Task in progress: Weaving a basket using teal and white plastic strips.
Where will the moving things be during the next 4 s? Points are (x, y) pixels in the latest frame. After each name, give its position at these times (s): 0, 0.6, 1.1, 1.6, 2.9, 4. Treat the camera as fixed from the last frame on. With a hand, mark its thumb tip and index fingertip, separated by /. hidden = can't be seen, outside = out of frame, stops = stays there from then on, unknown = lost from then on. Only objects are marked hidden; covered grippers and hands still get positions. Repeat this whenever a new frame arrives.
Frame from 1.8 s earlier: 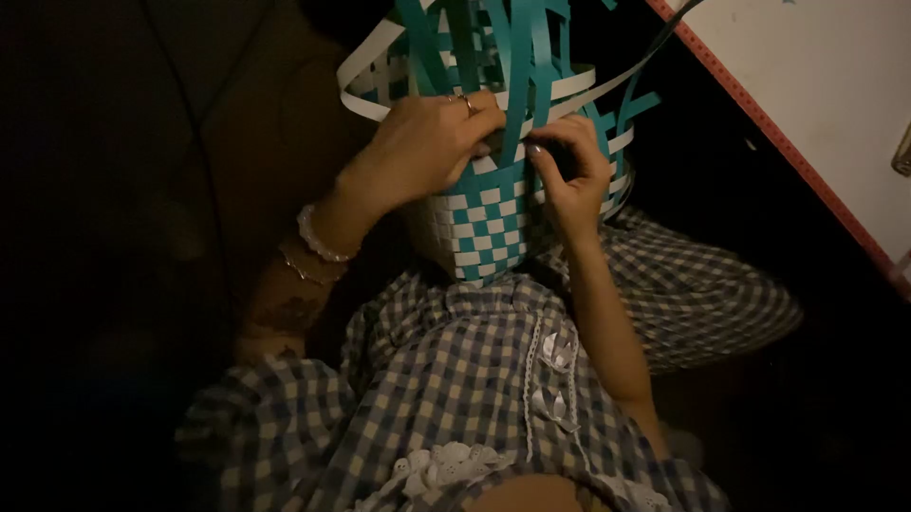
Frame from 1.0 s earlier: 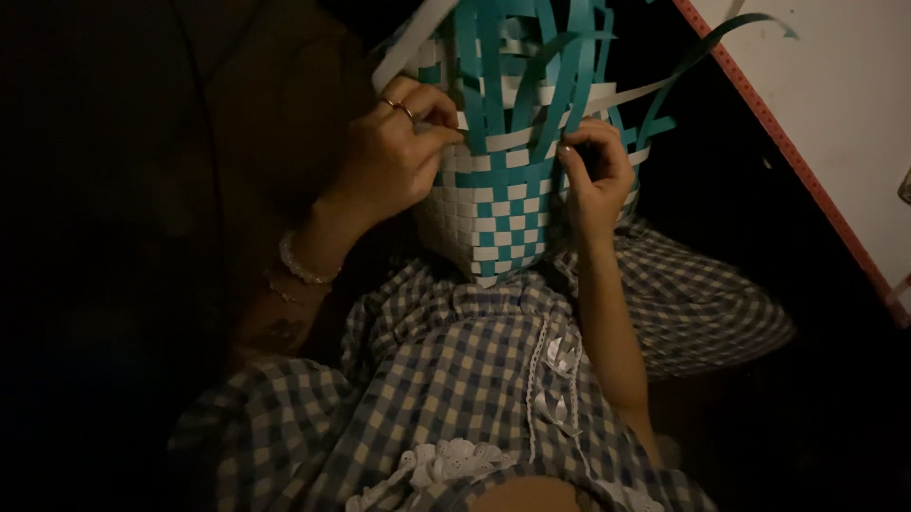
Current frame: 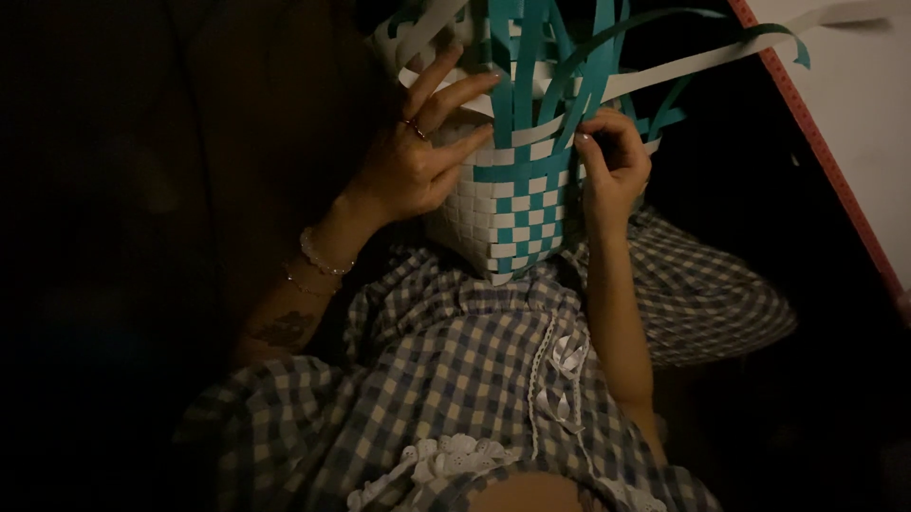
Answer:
teal and white woven basket: (521, 156) (524, 156) (526, 150) (526, 149) (541, 138) (547, 124)
left hand: (478, 141)/(492, 129) (479, 143)/(498, 134) (481, 143)/(496, 130) (479, 140)/(496, 130) (546, 150)/(535, 133) (547, 138)/(530, 132)
right hand: (583, 133)/(585, 128) (585, 132)/(586, 130) (586, 128)/(589, 125) (587, 128)/(589, 121) (566, 107)/(563, 115) (593, 91)/(587, 89)

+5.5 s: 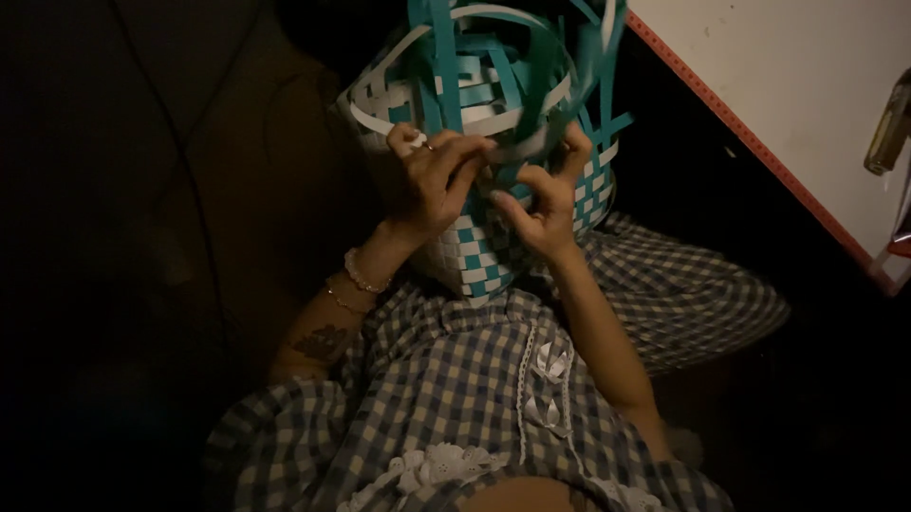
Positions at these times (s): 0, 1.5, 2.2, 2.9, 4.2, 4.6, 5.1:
teal and white woven basket: (484, 156) (478, 166) (477, 168) (478, 157) (527, 154) (522, 154) (503, 134)
left hand: (484, 154)/(493, 139) (470, 152)/(491, 139) (489, 146)/(465, 159) (470, 142)/(464, 144) (505, 154)/(500, 124) (499, 141)/(497, 127) (480, 143)/(454, 138)
right hand: (497, 191)/(505, 177) (519, 149)/(563, 99) (517, 157)/(520, 159) (511, 164)/(507, 142) (515, 159)/(516, 144) (513, 168)/(509, 160) (512, 152)/(521, 117)

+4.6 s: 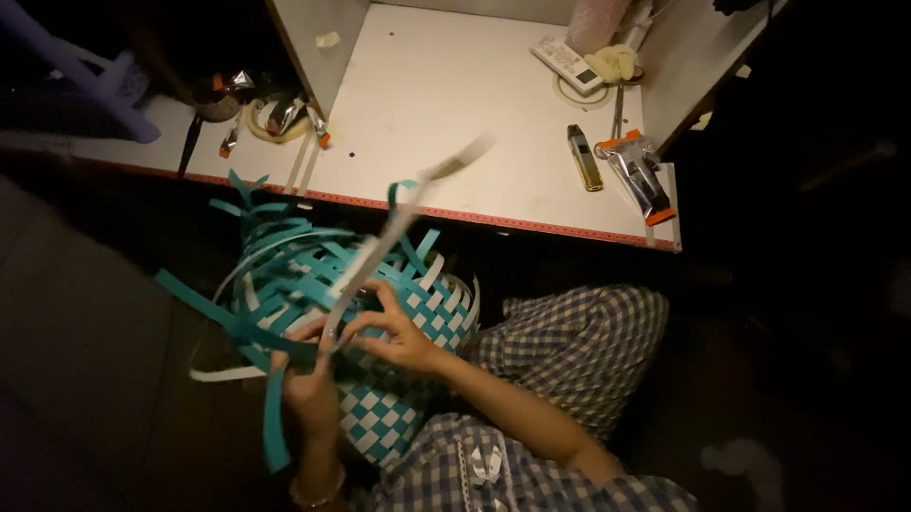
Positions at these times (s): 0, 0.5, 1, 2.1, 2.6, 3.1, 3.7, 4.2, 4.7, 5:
teal and white woven basket: (356, 330) (343, 323) (328, 349) (321, 355) (320, 354) (324, 346) (330, 337) stops
left hand: (331, 332)/(327, 324) (334, 336)/(315, 344) (322, 341)/(311, 345) (327, 343)/(297, 347) (334, 347)/(312, 357) (348, 341)/(310, 348) (349, 336)/(319, 349) (356, 335)/(323, 364) (348, 348)/(317, 342) (364, 353)/(312, 365)
right hand: (355, 342)/(349, 339) (350, 332)/(343, 307) (341, 328)/(365, 304) (339, 334)/(335, 323) (331, 335)/(333, 328) (360, 337)/(361, 331) (365, 330)/(354, 325) (362, 324)/(380, 299) (362, 328)/(355, 321) (362, 337)/(361, 331)

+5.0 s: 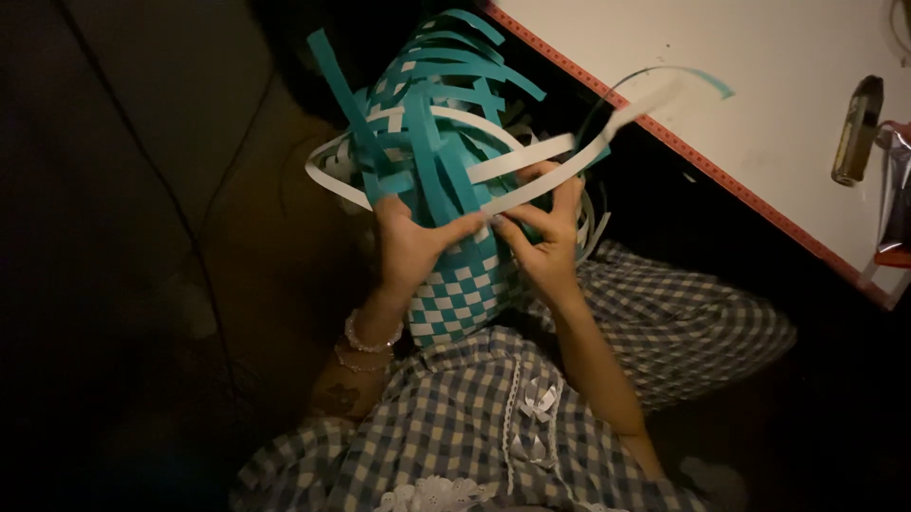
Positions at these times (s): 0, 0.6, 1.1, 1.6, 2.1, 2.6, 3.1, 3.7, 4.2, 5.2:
left hand: (475, 223)/(415, 206) (475, 203)/(428, 180) (455, 221)/(423, 205) (478, 211)/(411, 175) (468, 214)/(428, 185) (474, 214)/(435, 189) (500, 220)/(448, 208) (478, 220)/(432, 200) (483, 237)/(443, 212) (494, 234)/(434, 185)
right hand: (495, 211)/(496, 204) (515, 195)/(512, 199) (508, 196)/(501, 176) (498, 208)/(513, 193) (538, 235)/(537, 225) (511, 196)/(578, 144) (503, 227)/(589, 158) (511, 230)/(516, 223) (549, 177)/(554, 190) (513, 237)/(524, 225)

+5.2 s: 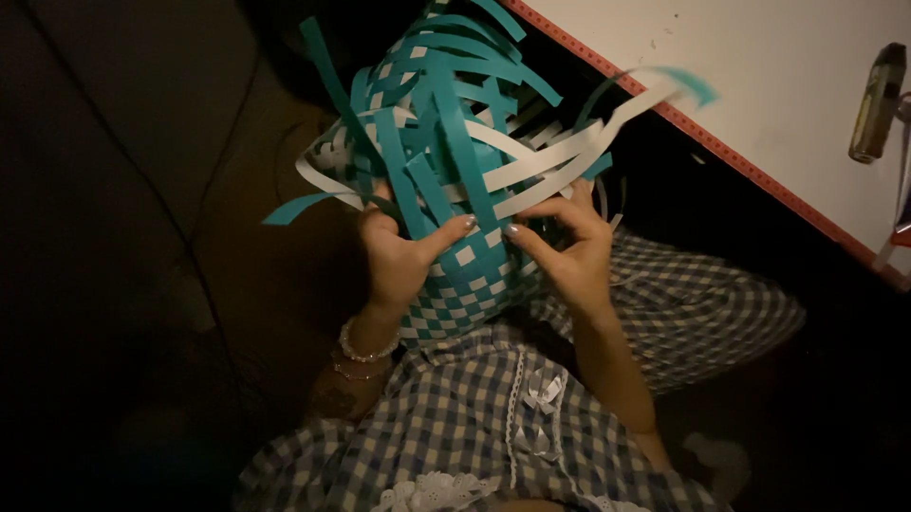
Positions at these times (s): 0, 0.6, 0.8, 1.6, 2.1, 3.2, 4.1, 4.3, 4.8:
teal and white woven basket: (450, 188) (453, 187) (452, 186) (454, 185) (452, 186) (452, 186) (463, 189) (484, 191) (500, 200)
left hand: (490, 224)/(427, 175) (477, 220)/(432, 181) (474, 226)/(419, 183) (484, 219)/(413, 170) (476, 223)/(415, 176) (471, 221)/(421, 183) (463, 235)/(423, 184) (463, 235)/(423, 179) (476, 247)/(437, 210)
right hand: (510, 227)/(521, 215) (517, 226)/(525, 215) (513, 222)/(531, 186) (515, 214)/(532, 186) (552, 238)/(549, 218) (534, 207)/(570, 199) (534, 213)/(563, 181) (544, 198)/(564, 156) (576, 204)/(600, 170)

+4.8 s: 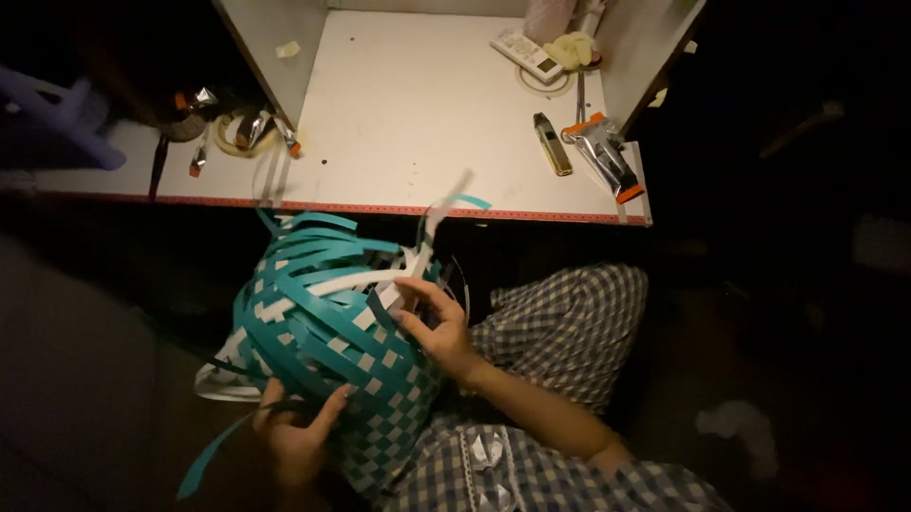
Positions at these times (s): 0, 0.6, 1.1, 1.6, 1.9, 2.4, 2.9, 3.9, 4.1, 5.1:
teal and white woven basket: (344, 344) (343, 353) (342, 354) (340, 359) (340, 356) (343, 357) (339, 361) (330, 356) (323, 356) (314, 359)
left hand: (349, 389)/(307, 380) (349, 387)/(301, 361) (346, 400)/(312, 385) (331, 395)/(304, 396) (329, 394)/(300, 399) (343, 401)/(297, 391) (350, 397)/(302, 387) (336, 417)/(293, 397) (343, 411)/(290, 385) (365, 417)/(338, 401)
right hand: (398, 314)/(397, 283) (391, 361)/(381, 353) (385, 370)/(363, 344) (393, 371)/(372, 358) (392, 374)/(376, 357) (392, 342)/(394, 304) (398, 343)/(399, 331) (393, 350)/(386, 322) (388, 352)/(395, 335) (319, 392)/(337, 385)

